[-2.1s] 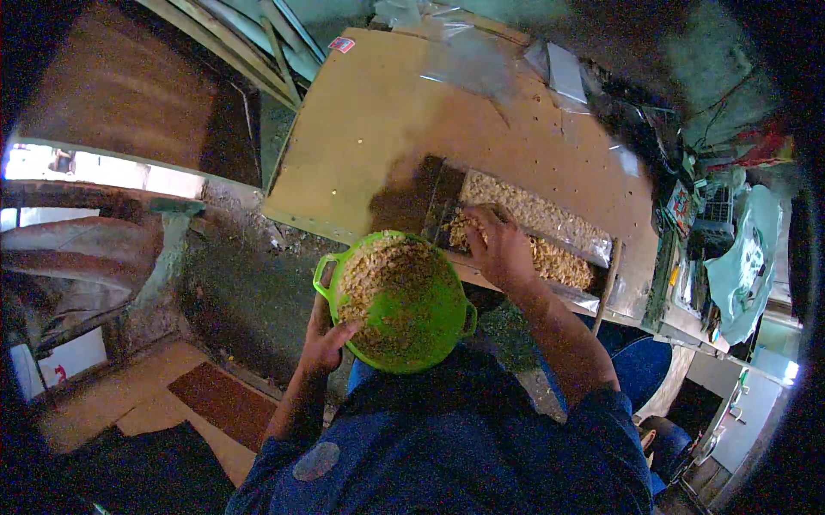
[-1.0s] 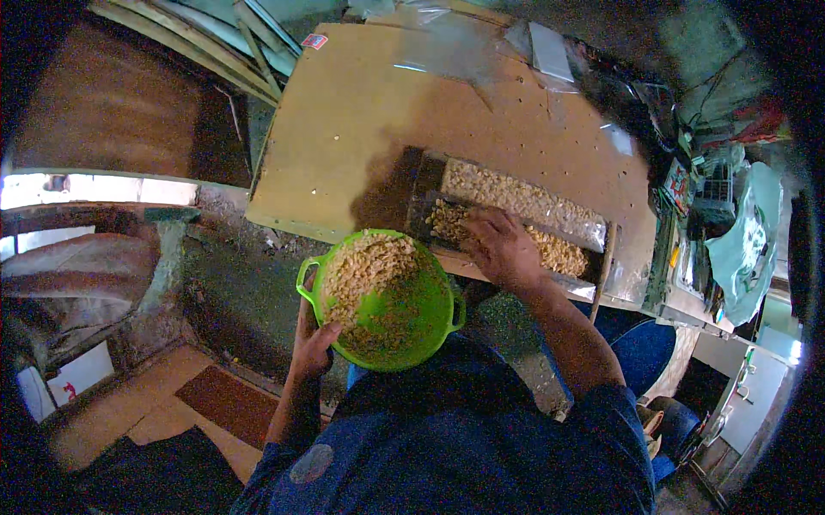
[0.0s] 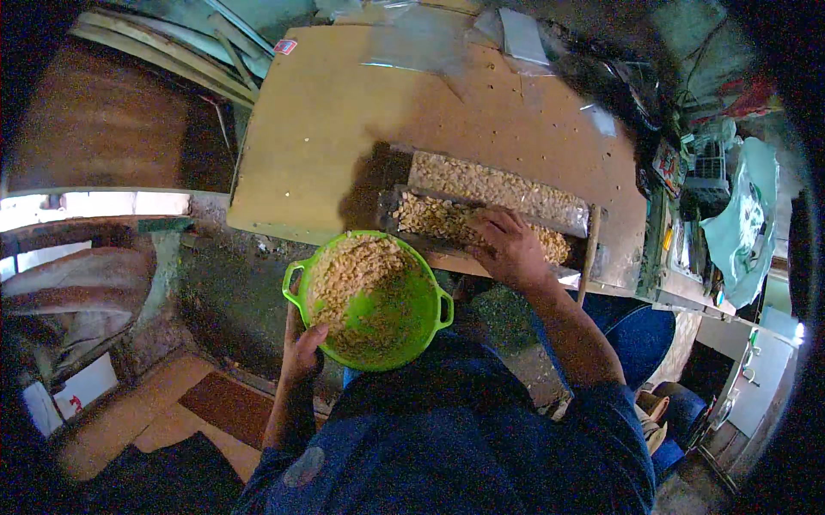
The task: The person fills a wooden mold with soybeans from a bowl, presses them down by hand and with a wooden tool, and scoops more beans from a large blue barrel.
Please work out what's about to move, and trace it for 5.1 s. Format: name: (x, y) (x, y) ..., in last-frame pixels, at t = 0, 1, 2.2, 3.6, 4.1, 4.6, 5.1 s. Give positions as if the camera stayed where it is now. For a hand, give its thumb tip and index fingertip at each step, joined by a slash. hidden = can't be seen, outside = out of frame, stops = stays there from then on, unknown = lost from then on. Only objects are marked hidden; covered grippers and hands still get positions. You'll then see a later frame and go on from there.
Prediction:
left hand: (326, 322)/(305, 282) (334, 331)/(311, 290) (337, 331)/(313, 291) (306, 332)/(289, 301) (314, 321)/(290, 286) (317, 319)/(296, 285) (321, 329)/(299, 291)
right hand: (482, 241)/(480, 226) (514, 249)/(514, 232) (570, 256)/(570, 245) (437, 217)/(417, 193) (431, 235)/(408, 220) (439, 219)/(419, 199) (439, 239)/(419, 219)

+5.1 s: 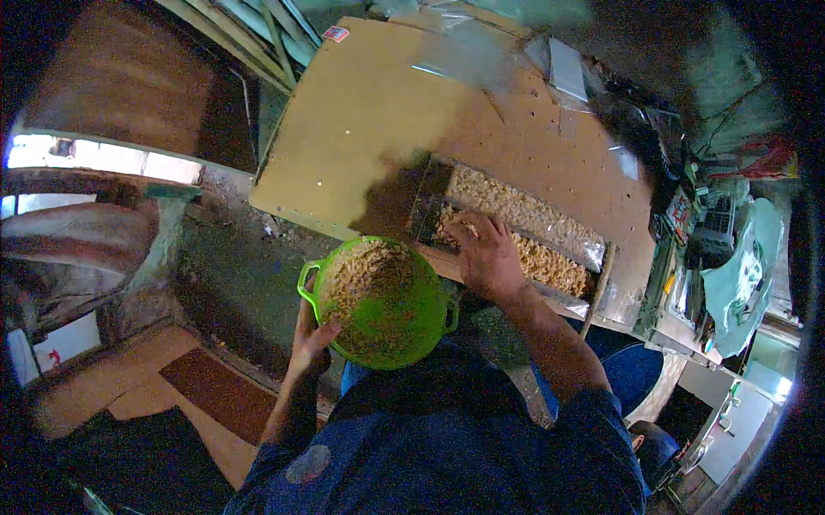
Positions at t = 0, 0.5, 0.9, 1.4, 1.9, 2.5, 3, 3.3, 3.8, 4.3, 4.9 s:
green plastic colander bowl: (379, 301) (412, 322) (447, 328) (447, 325) (467, 335) (481, 337) (493, 338) (490, 335) (478, 332) stops
left hand: (335, 324)/(315, 282) (383, 347)/(350, 297) (415, 350)/(384, 300) (405, 348)/(389, 305) (433, 360)/(405, 312) (459, 365)/(422, 314) (471, 365)/(438, 314) (465, 365)/(433, 314) (453, 362)/(416, 316) stops
right hand: (467, 253)/(452, 231) (418, 328)/(405, 308) (423, 359)/(408, 352) (548, 265)/(535, 266) (590, 272)/(586, 264) (575, 284)/(574, 274) (460, 322)/(452, 304) (463, 329)/(448, 330) (571, 264)/(568, 258) (560, 283)/(557, 269) (589, 283)/(588, 271)

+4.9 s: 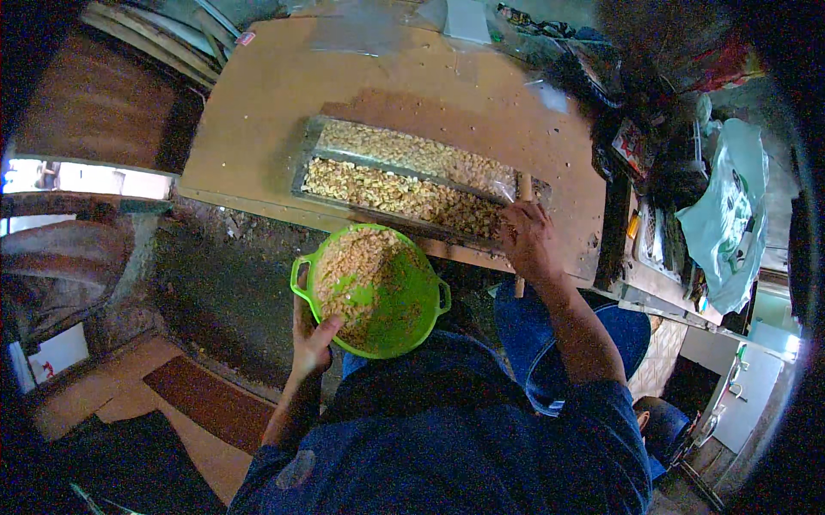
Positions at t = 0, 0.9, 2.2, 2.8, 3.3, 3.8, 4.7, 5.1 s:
right hand: (511, 225)/(506, 212) (491, 253)/(480, 239) (495, 209)/(491, 202) (501, 224)/(497, 209) (526, 230)/(518, 217) (518, 231)/(512, 218) (422, 290)/(417, 272) (391, 321)/(380, 306)

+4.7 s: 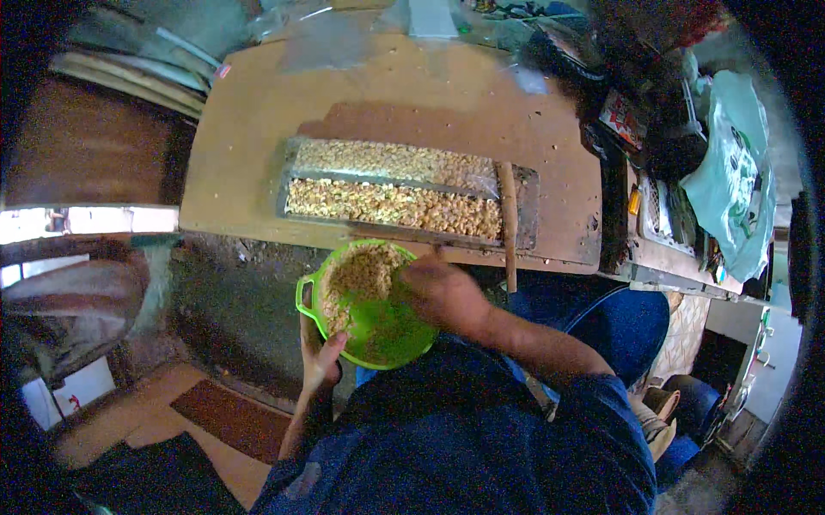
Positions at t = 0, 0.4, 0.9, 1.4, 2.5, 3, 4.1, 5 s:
green plastic colander bowl: (375, 304) (379, 306) (380, 305) (377, 308) (209, 280) (193, 217) (215, 194) (221, 194)
wooden stick: (509, 224) (509, 224) (509, 224) (509, 224) (516, 214) (494, 212) (312, 227) (392, 240)
left hand: (342, 336)/(312, 295) (342, 338)/(311, 294) (343, 336)/(315, 297) (347, 336)/(315, 295) (204, 329)/(201, 312) (184, 255)/(178, 239) (204, 229)/(198, 222) (202, 231)/(202, 222)
right hand: (414, 296)/(407, 278) (392, 329)/(380, 315) (388, 346)/(382, 341) (480, 218)/(481, 212) (524, 250)/(531, 245) (493, 265)/(493, 252) (331, 269)/(336, 263) (387, 284)/(390, 278)

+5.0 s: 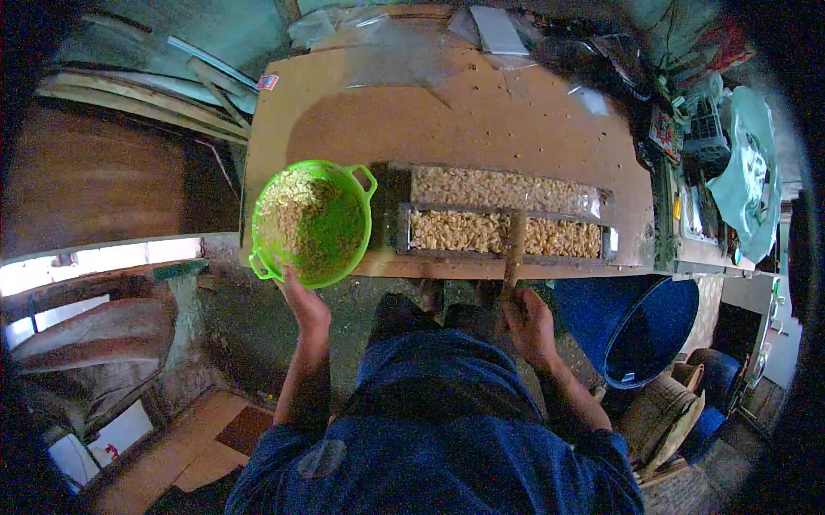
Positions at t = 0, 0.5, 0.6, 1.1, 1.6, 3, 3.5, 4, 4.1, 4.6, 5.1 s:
wooden stick: (513, 264) (531, 262) (540, 260) (558, 259) (573, 261) (603, 271) (606, 273) (611, 272) (611, 261) (614, 247) (611, 245)
left hand: (284, 266)/(274, 254) (292, 286)/(277, 272) (298, 293)/(282, 278) (324, 309)/(305, 301) (353, 334)/(334, 327) (381, 339)/(365, 328) (387, 338)/(369, 333) (387, 337)/(375, 331) (389, 336)/(373, 332) (394, 340)/(382, 336) (405, 334)/(383, 321)
right hand: (504, 304)/(503, 298) (525, 301)/(526, 295) (532, 301)/(532, 297) (552, 294)/(551, 292) (569, 295)/(568, 292) (597, 305)/(594, 303) (599, 309)/(597, 308) (599, 309)/(599, 306) (603, 300)/(603, 296) (603, 272)/(604, 267) (609, 276)/(611, 270)

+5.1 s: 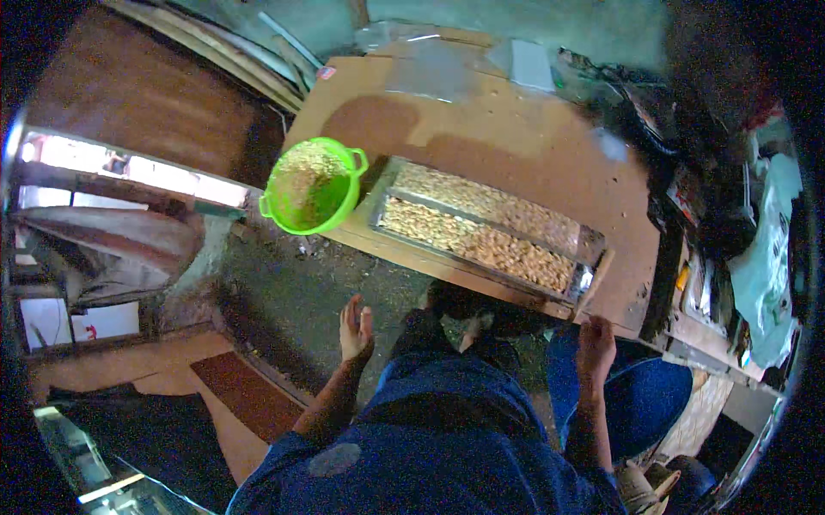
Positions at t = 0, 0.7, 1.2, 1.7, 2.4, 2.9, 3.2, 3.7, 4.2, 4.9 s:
small clear plastic sheet: hidden hidden hidden hidden hidden (703, 277) (703, 277) (705, 269) (715, 283) (709, 292)
left hand: (367, 311)/(356, 295) (393, 251)/(383, 222) (392, 257)/(385, 219) (371, 278)/(366, 243) (429, 271)/(426, 228) (465, 280)/(460, 238) (461, 288)/(455, 247) (476, 297)/(475, 256) (482, 302)/(485, 262) (601, 324)/(603, 275)
right hand: (584, 326)/(589, 321) (508, 396)/(507, 388) (505, 400)/(507, 390) (473, 347)/(477, 329) (639, 334)/(639, 328) (696, 296)/(701, 292) (694, 291)/(700, 284) (693, 286)/(698, 282) (710, 287)/(712, 289) (684, 296)/(689, 290)

